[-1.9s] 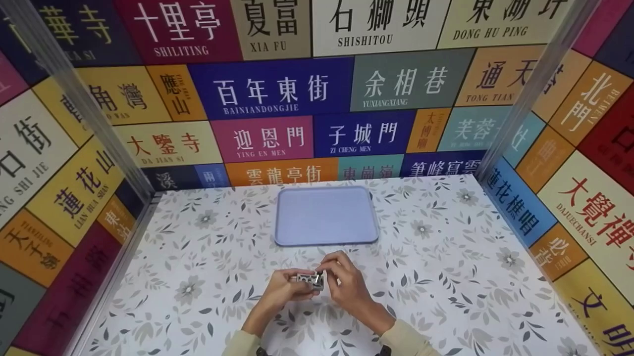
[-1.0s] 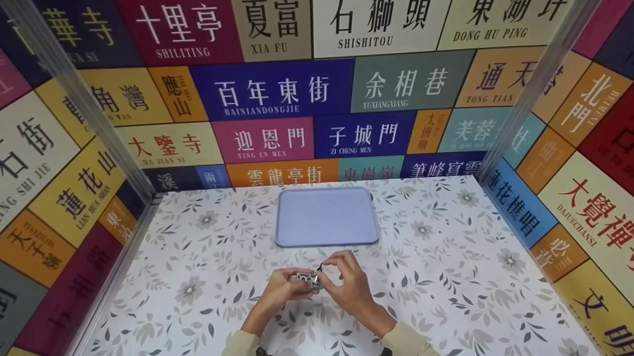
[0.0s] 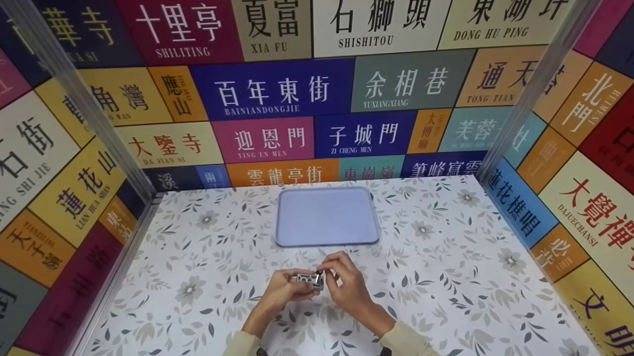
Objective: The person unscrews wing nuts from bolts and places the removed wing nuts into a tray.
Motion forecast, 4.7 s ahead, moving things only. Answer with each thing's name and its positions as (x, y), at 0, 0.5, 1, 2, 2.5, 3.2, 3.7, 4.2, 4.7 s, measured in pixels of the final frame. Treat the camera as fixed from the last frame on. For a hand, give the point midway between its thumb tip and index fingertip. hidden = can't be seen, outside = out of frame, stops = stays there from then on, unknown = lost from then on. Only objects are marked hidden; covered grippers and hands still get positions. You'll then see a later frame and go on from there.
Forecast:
small black wing nut: (321, 272) (320, 269) (321, 269) (324, 268) (339, 252) (352, 241) (358, 238) stops
right hand: (329, 264) (323, 265) (322, 263) (327, 262) (341, 246) (356, 233) (362, 232) stops

